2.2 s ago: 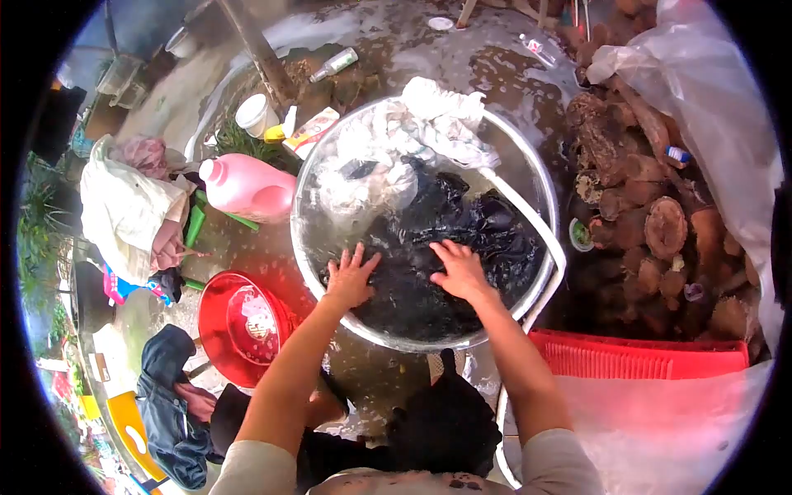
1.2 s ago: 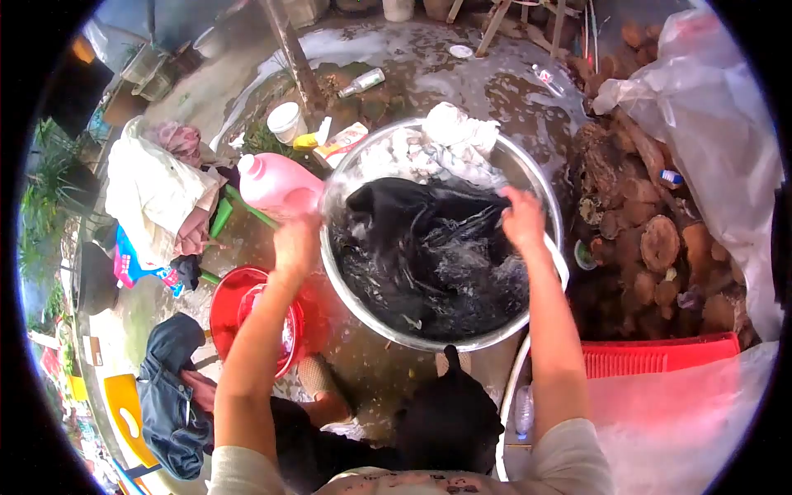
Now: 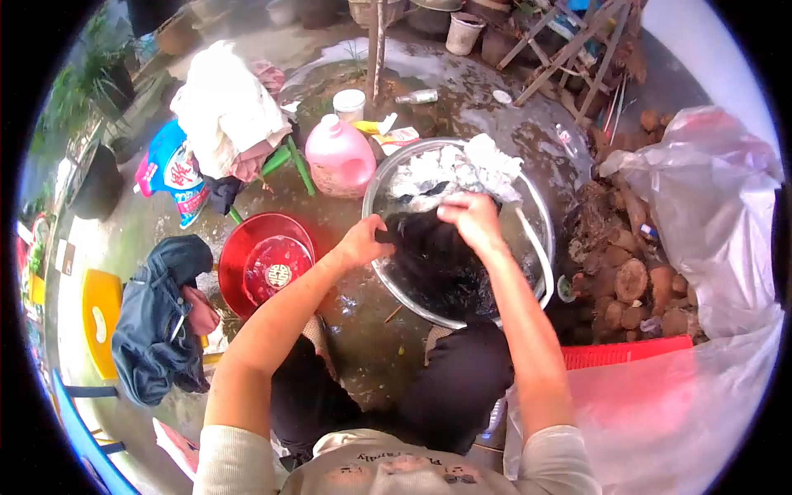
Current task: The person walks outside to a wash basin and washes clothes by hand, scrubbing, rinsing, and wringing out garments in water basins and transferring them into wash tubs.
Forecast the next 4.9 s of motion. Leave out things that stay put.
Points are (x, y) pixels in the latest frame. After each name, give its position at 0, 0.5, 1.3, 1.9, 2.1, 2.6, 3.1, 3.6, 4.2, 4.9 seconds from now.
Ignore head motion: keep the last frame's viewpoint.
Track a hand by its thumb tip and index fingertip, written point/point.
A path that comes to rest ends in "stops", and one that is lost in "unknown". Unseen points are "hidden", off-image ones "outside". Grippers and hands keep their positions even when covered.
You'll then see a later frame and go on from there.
long black garment: (431, 254) (423, 205) (157, 121) (153, 287) (140, 303) stops
smaller black garment: (506, 254) (506, 254) (506, 254) (506, 254) (475, 246) (466, 268) (450, 264) (434, 253) (459, 229) (429, 241)
left hand: (393, 251)/(383, 228) (402, 228)/(404, 218) (80, 143)/(87, 129) (142, 330)/(115, 310) (145, 286)/(129, 269) (351, 243)/(350, 228) (419, 269)/(414, 261) (420, 291)/(418, 274) (446, 203)/(455, 188) (418, 286)/(415, 265)
right hand: (440, 214)/(444, 208) (435, 160)/(433, 151) (417, 204)/(425, 179) (412, 224)/(412, 207) (482, 267)/(488, 251) (432, 267)/(439, 257) (491, 265)/(495, 255) (442, 306)/(445, 287) (516, 235)/(523, 212) (464, 275)/(465, 245)

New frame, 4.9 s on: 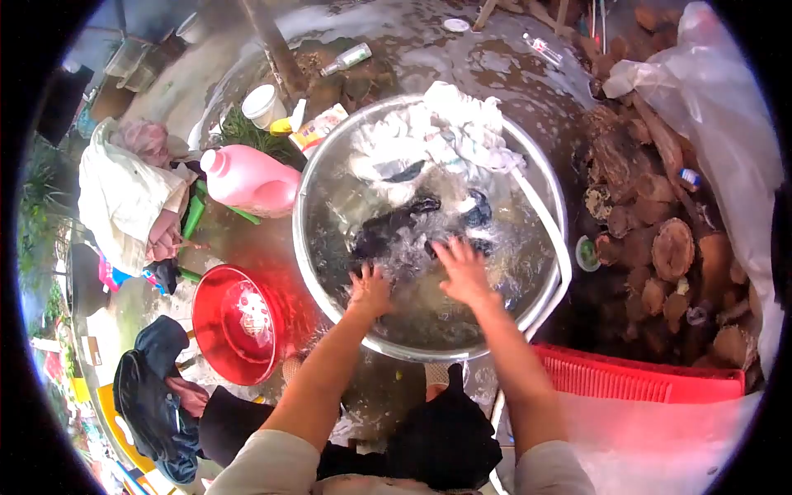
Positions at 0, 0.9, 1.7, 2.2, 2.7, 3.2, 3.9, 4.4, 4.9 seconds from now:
smaller black garment: (402, 235) (260, 290) (126, 311) (230, 316) (240, 316) stops
thin white garment: (390, 146) (390, 146) (390, 146) (390, 146) (390, 146) (390, 146) (376, 206) (382, 255) (393, 241)
white garment with green stripes: (468, 124) (468, 124) (468, 124) (468, 124) (468, 124) (468, 124) (445, 150) (438, 219) (484, 282)
small dark blue sock: (476, 208) (476, 208) (476, 208) (476, 208) (436, 227) (448, 282) (457, 176) stops
left hand: (393, 307)/(385, 280) (95, 325)/(124, 287) unknown
right hand: (447, 281)/(438, 243) (361, 290)/(361, 261) (99, 338)/(90, 312) (250, 307)/(242, 283) (418, 278)/(418, 230) (428, 304)/(435, 298) (456, 213)/(466, 217) (474, 319)/(476, 305) (435, 281)/(445, 257)

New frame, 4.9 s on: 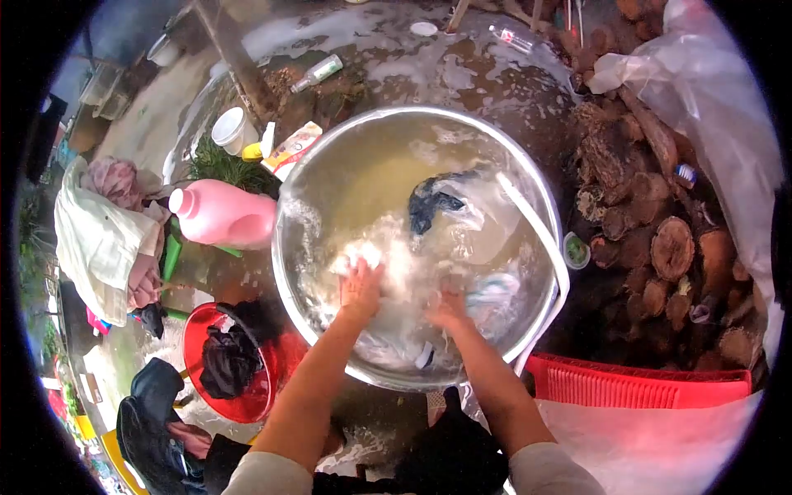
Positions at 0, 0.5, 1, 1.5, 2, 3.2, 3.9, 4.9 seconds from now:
thin white garment: (377, 266) (421, 296) (426, 262) (404, 251) (415, 257) (271, 333) (393, 262) (402, 262)
white garment with green stripes: (476, 303) (465, 320) (434, 360) (434, 360) (434, 360) (600, 415) (483, 249) (503, 268)
left hand: (375, 293)/(379, 264) (493, 306)/(492, 306) (319, 215)/(324, 195) (373, 295)/(370, 286) (385, 270)/(388, 229) unknown
right hand: (425, 303)/(434, 277) (481, 275)/(463, 278) (558, 225)/(564, 210) (463, 301)/(472, 284) (519, 249)/(530, 237) (691, 204)/(693, 149) (471, 285)/(468, 267) (423, 271)/(418, 271)

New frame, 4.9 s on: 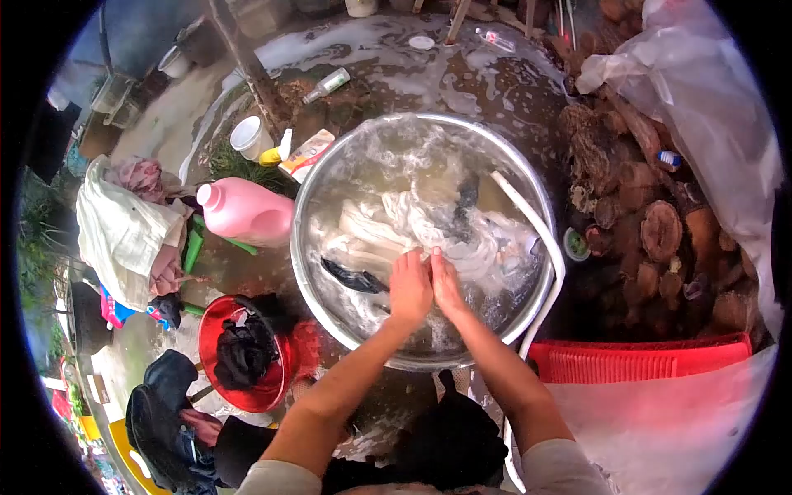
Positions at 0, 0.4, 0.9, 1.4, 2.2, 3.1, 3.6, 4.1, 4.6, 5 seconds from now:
thin white garment: (408, 235) (400, 231) (409, 217) stops
white garment with green stripes: (501, 254) (501, 254) (433, 252) (482, 238) (378, 142) (407, 257) (383, 278) (202, 344) (233, 328) (226, 364)
left hand: (429, 270)/(422, 253) (371, 297)/(367, 286) (316, 253)/(310, 235) (394, 292)/(388, 280) (150, 151)/(168, 123) (381, 309)/(378, 288) (321, 278)/(319, 273) (159, 329)/(184, 285) (145, 370)/(139, 346) (134, 372)/(127, 356)
right hand: (428, 255)/(424, 258) (434, 303)/(445, 296) (502, 212)/(503, 207) (449, 257)/(451, 222) (568, 110)/(553, 100) (437, 305)/(447, 263) (460, 252)/(461, 242) (157, 311)/(157, 276) (398, 273)/(417, 268) (342, 287)/(338, 286)

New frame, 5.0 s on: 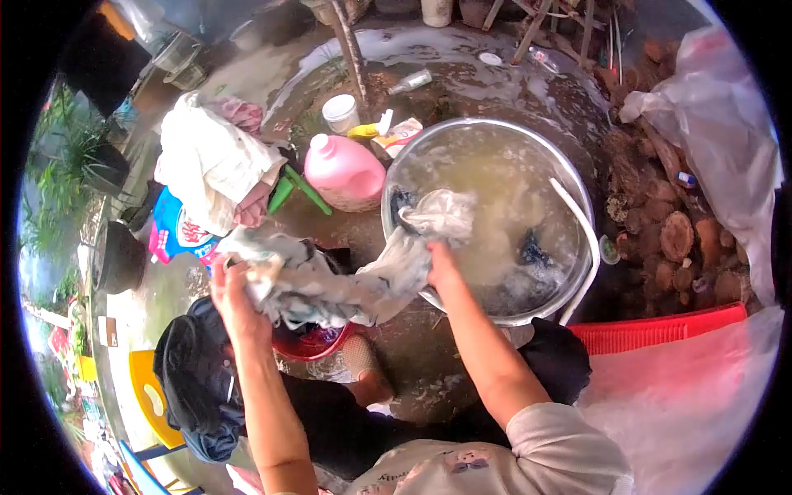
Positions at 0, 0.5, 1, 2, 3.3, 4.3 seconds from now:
thin white garment: (443, 213) (443, 213) (443, 213) (357, 237) (328, 181) (282, 260)
white garment with green stripes: (328, 282) (338, 172) (307, 249) (305, 267) (278, 256) hidden
small dark blue sock: (533, 250) (533, 250) (533, 250) (482, 225) (432, 75) (269, 281)
left hand: (239, 265)/(233, 250) (354, 256)/(333, 212) (216, 240)/(229, 213) (258, 260)/(307, 244) (222, 247)/(239, 216) (245, 285)/(243, 278)
right hand: (426, 244)/(420, 245) (309, 174)/(300, 177) (416, 298)/(404, 318) (315, 278)/(301, 262) (426, 30)/(414, 32) (231, 240)/(232, 232)

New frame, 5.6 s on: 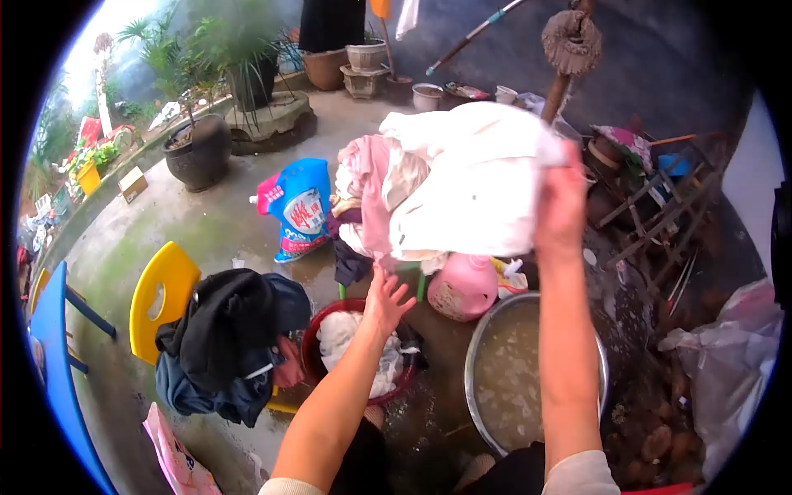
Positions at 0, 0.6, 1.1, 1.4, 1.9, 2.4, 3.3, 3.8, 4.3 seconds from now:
white long-sleeved shirt: (476, 179) (597, 318) (541, 379) (542, 378) (508, 386) (558, 377) (542, 369) (551, 381) (514, 389)
left hand: (376, 265)/(389, 272) (665, 263)/(646, 224) (506, 376)/(495, 373) (518, 401)/(530, 376) (492, 400)/(498, 385) (539, 330)/(546, 325) (518, 401)/(515, 394) (530, 392)/(552, 363) (477, 396)/(482, 384)
right hand: (548, 166)/(547, 144) (660, 380)/(666, 368) (575, 419)/(576, 415) (531, 417)/(549, 399) (503, 428)/(511, 419) (605, 392)/(607, 384) (533, 430)/(530, 425) (556, 414)/(569, 398) (516, 426)/(521, 424)

